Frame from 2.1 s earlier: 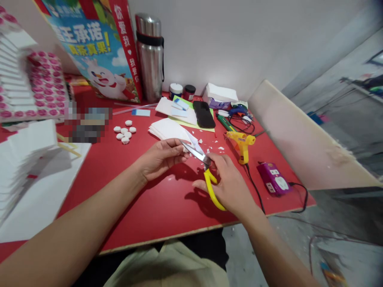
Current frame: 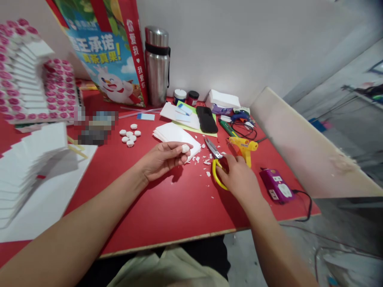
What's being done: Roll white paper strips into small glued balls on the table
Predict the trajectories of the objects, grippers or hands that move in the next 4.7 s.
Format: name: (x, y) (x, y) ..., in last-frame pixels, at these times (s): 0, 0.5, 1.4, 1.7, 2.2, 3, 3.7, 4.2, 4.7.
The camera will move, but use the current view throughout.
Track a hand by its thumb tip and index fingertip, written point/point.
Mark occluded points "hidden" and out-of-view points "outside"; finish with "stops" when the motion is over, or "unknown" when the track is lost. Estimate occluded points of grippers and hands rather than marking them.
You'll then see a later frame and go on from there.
small white paper ball: (186, 148) (183, 146) (187, 151) (184, 151) (180, 148) (173, 142) (177, 138) stops
left hand: (187, 149)/(191, 148) (188, 152)/(192, 148) (190, 152)/(190, 147) (190, 153)/(189, 150) (171, 139)/(176, 133) (172, 135)/(175, 123) (178, 140)/(181, 136) (180, 141)/(183, 136) (181, 142)/(185, 144)
right hand: (219, 165)/(224, 158) (185, 146)/(185, 150) (189, 146)/(188, 153) (186, 151)/(185, 150) (183, 260)/(175, 246) (178, 133)/(178, 138) (187, 131)/(187, 137) (179, 138)/(182, 142) (178, 140)/(180, 143)

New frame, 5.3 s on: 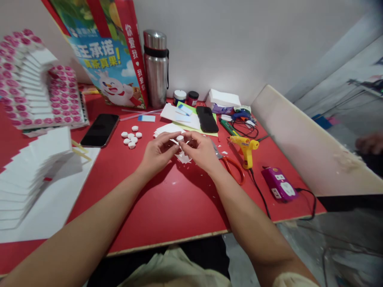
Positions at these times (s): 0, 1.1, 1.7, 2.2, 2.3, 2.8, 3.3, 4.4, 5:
small white paper ball: (180, 138) (179, 140) (176, 140) (178, 140) (177, 139) (175, 139) (151, 133) hidden hidden
left hand: (181, 146)/(183, 133) (180, 143)/(180, 135) (179, 144)/(175, 140) (181, 145)/(176, 139) (181, 145)/(175, 138) (178, 139)/(178, 136) (157, 131)/(159, 126) (151, 130)/(151, 130) (165, 132)/(166, 125)
right hand: (179, 142)/(178, 139) (182, 144)/(173, 137) (180, 143)/(180, 140) (182, 141)/(183, 142) (184, 141)/(181, 140) (184, 141)/(178, 140) (224, 120)/(219, 117) (212, 125)/(207, 123) unknown

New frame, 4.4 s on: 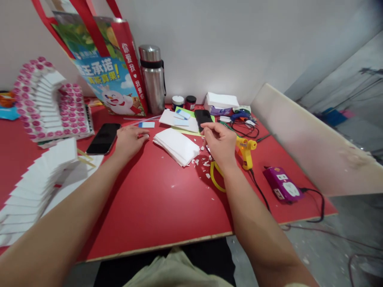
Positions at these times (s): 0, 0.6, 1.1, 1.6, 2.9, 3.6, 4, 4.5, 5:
white tissue paper sheet: (178, 145) (178, 145) (178, 145) (178, 145) (178, 145) (170, 137) (167, 151) (162, 146) (167, 160)
left hand: (150, 136)/(150, 135) (161, 137)/(162, 131) (162, 143)/(169, 136) (157, 143)/(165, 131) (155, 142)/(163, 132) (158, 142)/(166, 133) (156, 145)/(165, 133) (151, 131)/(160, 132) (167, 146)/(164, 144)

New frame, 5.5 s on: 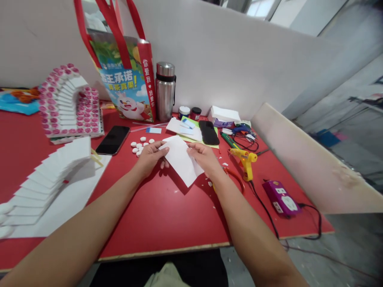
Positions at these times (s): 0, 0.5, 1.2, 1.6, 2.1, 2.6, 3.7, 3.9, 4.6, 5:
white tissue paper sheet: (183, 160) (183, 163) (185, 165) (181, 166) (181, 164) (183, 168) (182, 166) (184, 170) (184, 172) (183, 164)
left hand: (173, 148)/(170, 148) (171, 148)/(170, 146) (167, 148)/(171, 145) (165, 142)/(173, 146) (167, 148)/(169, 145) (167, 148)/(172, 148) (174, 153)/(172, 143) (175, 154)/(173, 146) (175, 153)/(173, 153) (169, 153)/(174, 149)
right hand: (185, 149)/(184, 147) (184, 151)/(182, 147) (188, 151)/(183, 148) (188, 153)/(179, 151) (185, 152)/(182, 144) (188, 153)/(183, 152) (177, 157)/(182, 148) (179, 157)/(179, 155) (179, 162)/(178, 155) (186, 157)/(181, 151)

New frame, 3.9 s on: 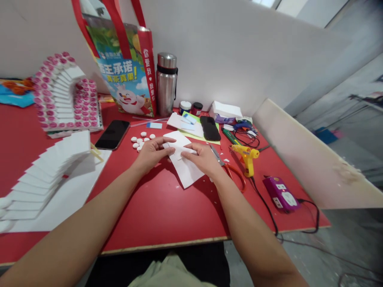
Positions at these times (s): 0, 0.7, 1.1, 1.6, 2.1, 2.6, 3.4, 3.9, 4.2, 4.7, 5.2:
white tissue paper sheet: (187, 166) (187, 168) (186, 160) (186, 162) (189, 169) (190, 169) (185, 154) (196, 174) (198, 177) (200, 177) (201, 175)
left hand: (177, 149)/(175, 141) (178, 148)/(175, 148) (171, 148)/(176, 144) (172, 145)/(173, 144) (175, 150)/(176, 149) (178, 152)/(179, 149) (169, 144)/(169, 142) (180, 156)/(180, 156) (182, 156)/(180, 156) (182, 159)/(181, 157) (180, 156)/(179, 158)
right hand: (181, 152)/(181, 151) (181, 157)/(179, 151) (188, 152)/(184, 146) (191, 153)/(182, 150) (197, 138)/(190, 145) (180, 158)/(176, 153) (202, 148)/(194, 143) (190, 144)/(187, 146) (175, 161)/(177, 167) (176, 161)/(181, 167) (180, 158)/(179, 166)

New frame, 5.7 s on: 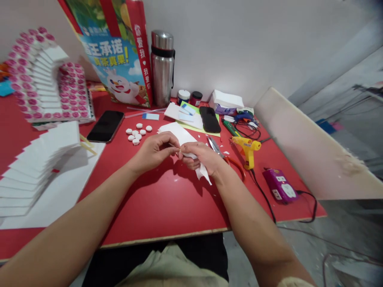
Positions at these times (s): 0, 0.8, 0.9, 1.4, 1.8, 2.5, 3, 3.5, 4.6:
white tissue paper sheet: (200, 167) (179, 154) (179, 154) (202, 175) (202, 175) (202, 175) (174, 150) (178, 150) (191, 170)
left hand: (181, 148)/(178, 149) (178, 158)/(174, 162) (177, 158)/(174, 163) (179, 152)/(175, 161) (177, 153)/(175, 161) (179, 155)/(174, 161) (175, 148)/(172, 158) (177, 148)/(174, 154) (177, 147)/(177, 151)

